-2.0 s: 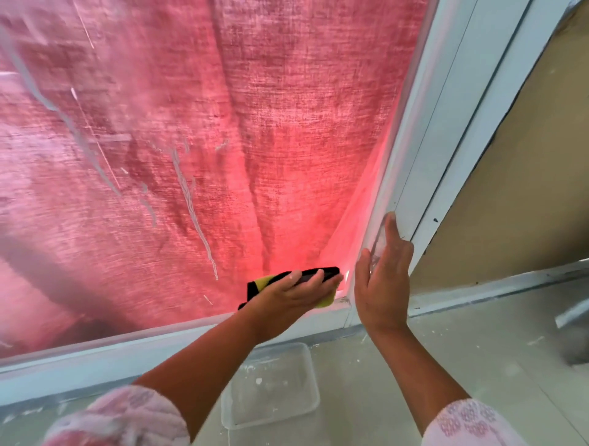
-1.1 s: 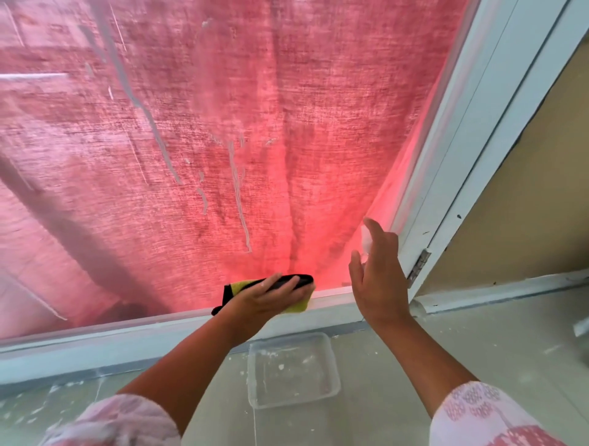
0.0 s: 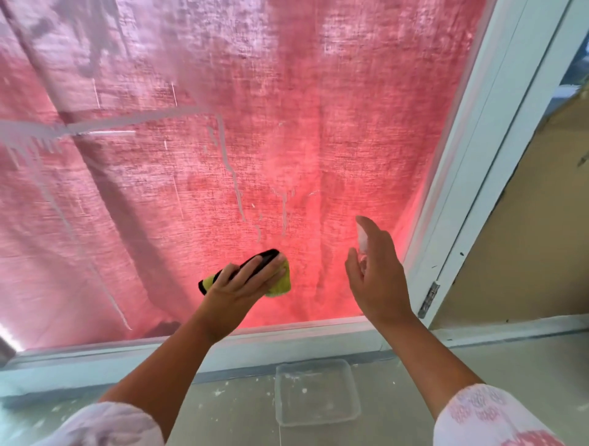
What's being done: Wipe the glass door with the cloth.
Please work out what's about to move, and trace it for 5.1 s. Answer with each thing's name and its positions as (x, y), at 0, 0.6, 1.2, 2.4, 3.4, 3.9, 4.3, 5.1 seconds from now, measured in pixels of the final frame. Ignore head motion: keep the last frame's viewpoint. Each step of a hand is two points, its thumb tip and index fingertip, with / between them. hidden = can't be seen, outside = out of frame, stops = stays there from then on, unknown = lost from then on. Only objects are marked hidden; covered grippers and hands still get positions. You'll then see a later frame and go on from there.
yellow cloth with black trim: (251, 275) (156, 184) (218, 58) (288, 212) (249, 225) (309, 235) (279, 129) (233, 70)
small clear spray bottle: (364, 245) (304, 136) (345, 177) (370, 217) (364, 222) (374, 219) (357, 176) outside
left hand: (244, 281)/(277, 264) (163, 195)/(131, 143) (226, 67)/(197, 4) (286, 224)/(319, 200) (238, 240)/(249, 198) (313, 247)/(341, 226) (268, 150)/(297, 101) (223, 98)/(264, 43)
right hand: (352, 247)/(356, 216) (292, 142)/(293, 96) (330, 179)/(343, 138) (358, 216)/(371, 185) (356, 220)/(367, 193) (364, 214)/(382, 188) (343, 174)/(369, 143) (316, 5)/outside

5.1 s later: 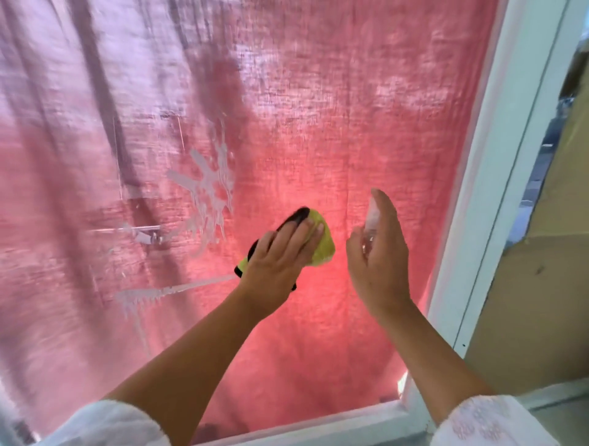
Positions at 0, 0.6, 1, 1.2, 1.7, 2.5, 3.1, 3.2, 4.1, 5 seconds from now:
yellow cloth with black trim: (293, 244) (160, 173) (82, 96) (114, 64) (208, 103) (212, 83) (190, 174) (179, 158) (205, 218) (209, 225)
small clear spray bottle: (371, 223) (264, 97) (254, 130) (284, 125) (330, 142) (318, 161) (305, 172) (303, 172) (293, 217) (301, 225)
left hand: (285, 261)/(314, 227) (153, 186)/(140, 123) (70, 105)/(21, 29) (114, 71)/(75, 2) (224, 114)/(219, 52) (225, 96)/(208, 30) (183, 182)/(211, 139) (186, 165)/(185, 115) (219, 228)/(218, 189) (217, 245)/(205, 194)
right hand: (356, 226)/(369, 189) (257, 113)/(257, 49) (246, 141)/(241, 95) (276, 138)/(273, 86) (324, 157)/(324, 110) (314, 175)/(313, 130) (303, 188)/(300, 142) (301, 188)/(300, 142) (285, 217)/(298, 172) (291, 228)/(298, 191)

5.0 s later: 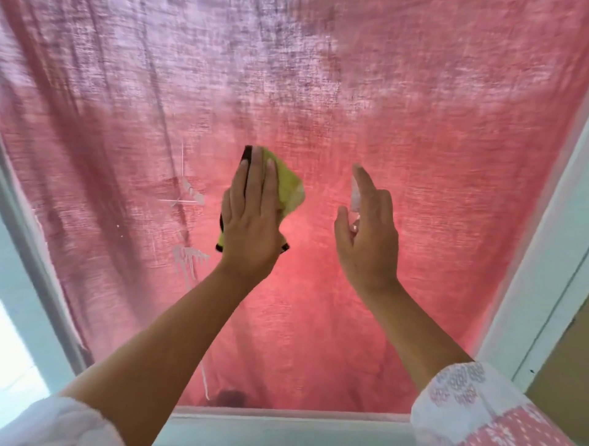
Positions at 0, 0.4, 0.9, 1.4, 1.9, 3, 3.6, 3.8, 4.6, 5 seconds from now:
yellow cloth with black trim: (262, 195) (274, 263) (305, 232) (293, 213) (268, 257) (247, 306) (236, 291) (156, 276) (66, 234) (125, 247)
small clear spray bottle: (356, 204) (347, 240) (368, 250) (380, 273) (363, 273) (326, 279) (305, 279) (250, 280) (204, 229) (241, 226)
left hand: (267, 217)/(262, 162) (262, 275)/(297, 242) (305, 241)/(335, 213) (301, 227)/(309, 185) (251, 263)/(292, 236) (236, 313)/(276, 289) (225, 309)/(259, 269) (152, 297)/(150, 244) (63, 243)/(27, 197) (143, 252)/(130, 214)
right hand: (345, 207)/(359, 166) (339, 246)/(355, 206) (358, 251)/(385, 216) (370, 275)/(394, 247) (353, 273)/(375, 243) (322, 285)/(330, 256) (300, 284)/(309, 254) (244, 281)/(249, 246) (202, 238)/(193, 202) (245, 232)/(233, 197)

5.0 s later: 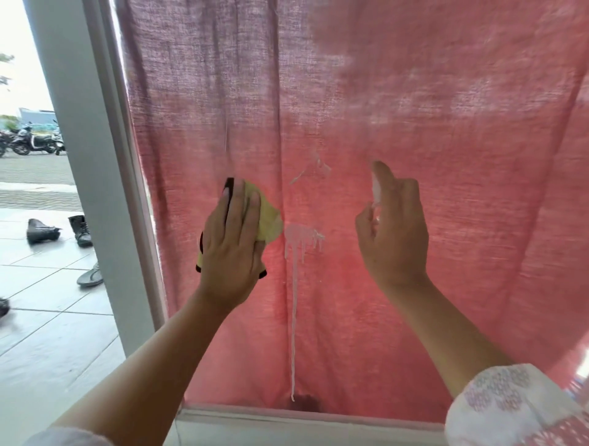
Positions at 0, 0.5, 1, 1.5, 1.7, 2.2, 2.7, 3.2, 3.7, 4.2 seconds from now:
yellow cloth with black trim: (241, 223) (259, 186) (278, 138) (337, 197) (297, 168) (277, 256) (319, 256) (320, 261) (301, 283) (317, 323)
small clear spray bottle: (376, 198) (399, 205) (399, 220) (423, 242) (428, 257) (426, 272) (416, 270) (414, 290) (411, 297) (391, 299)
left hand: (256, 230)/(250, 187) (271, 191)/(260, 145) (286, 141)/(267, 87) (336, 202)/(370, 172) (300, 172)/(304, 128) (273, 264)/(294, 230) (319, 264)/(332, 226) (328, 262)/(321, 223) (303, 293)/(304, 253) (297, 331)/(340, 306)
right hand: (374, 207)/(376, 163) (397, 211)/(402, 171) (397, 223)/(400, 186) (417, 245)/(424, 210) (418, 260)/(431, 222) (420, 279)/(423, 239) (407, 278)/(419, 238) (390, 294)/(424, 256) (388, 299)/(426, 264) (375, 300)/(402, 269)

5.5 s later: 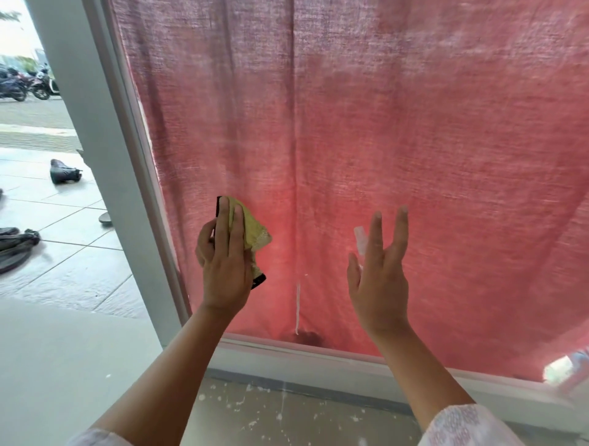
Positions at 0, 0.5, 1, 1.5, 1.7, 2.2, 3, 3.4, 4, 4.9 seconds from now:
yellow cloth with black trim: (240, 236) (214, 211) (196, 166) (197, 235) (249, 244) (223, 234) (316, 285) (278, 286) (271, 311) (189, 313)
small clear spray bottle: (362, 248) (358, 250) (357, 251) (356, 250) (355, 252) (383, 258) (405, 276) (405, 283) (364, 289) hidden
left hand: (239, 246)/(233, 207) (222, 223)/(197, 194) (205, 168)/(175, 137) (206, 230)/(169, 214) (264, 249)/(248, 220) (231, 230)/(197, 216) (326, 290)/(320, 261) (280, 296)/(271, 263) (262, 337)/(289, 293) (182, 333)/(164, 293)
right hand: (352, 253)/(376, 213) (351, 256)/(370, 214) (349, 257)/(365, 215) (355, 255)/(362, 218) (353, 257)/(357, 220) (382, 265)/(383, 231) (405, 282)/(404, 245) (406, 291)/(405, 252) (364, 294)/(364, 259) (254, 259)/(242, 226)

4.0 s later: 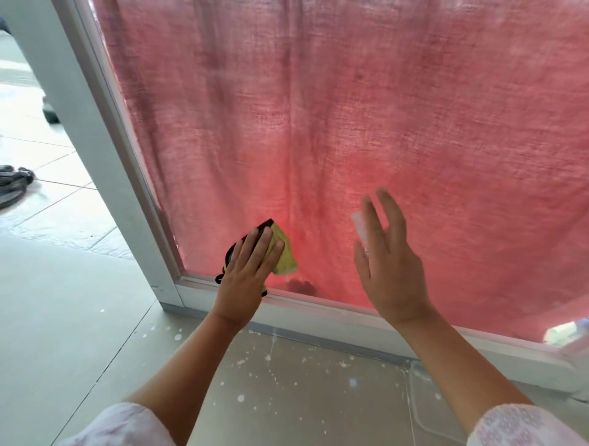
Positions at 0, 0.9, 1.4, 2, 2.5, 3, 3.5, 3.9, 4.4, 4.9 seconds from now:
yellow cloth with black trim: (260, 255) (171, 251) (160, 197) (176, 230) (190, 265) (233, 234) (234, 244) (213, 255) (299, 259) (271, 256)
left hand: (251, 281)/(278, 235) (165, 271)/(142, 228) (158, 219)/(136, 180) (176, 238)/(158, 209) (198, 272)/(174, 245) (238, 248)/(228, 217) (249, 234)/(224, 215) (226, 268)/(196, 242) (302, 282)/(291, 236) (288, 277)/(257, 240)
right hand: (361, 238)/(364, 196) (235, 191)/(220, 148) (242, 215)/(222, 176) (305, 240)/(291, 203) (326, 245)/(308, 208) (383, 242)/(367, 210) (383, 244)/(369, 212) (381, 242)/(365, 213) (407, 266)/(394, 236) (455, 285)/(449, 253)

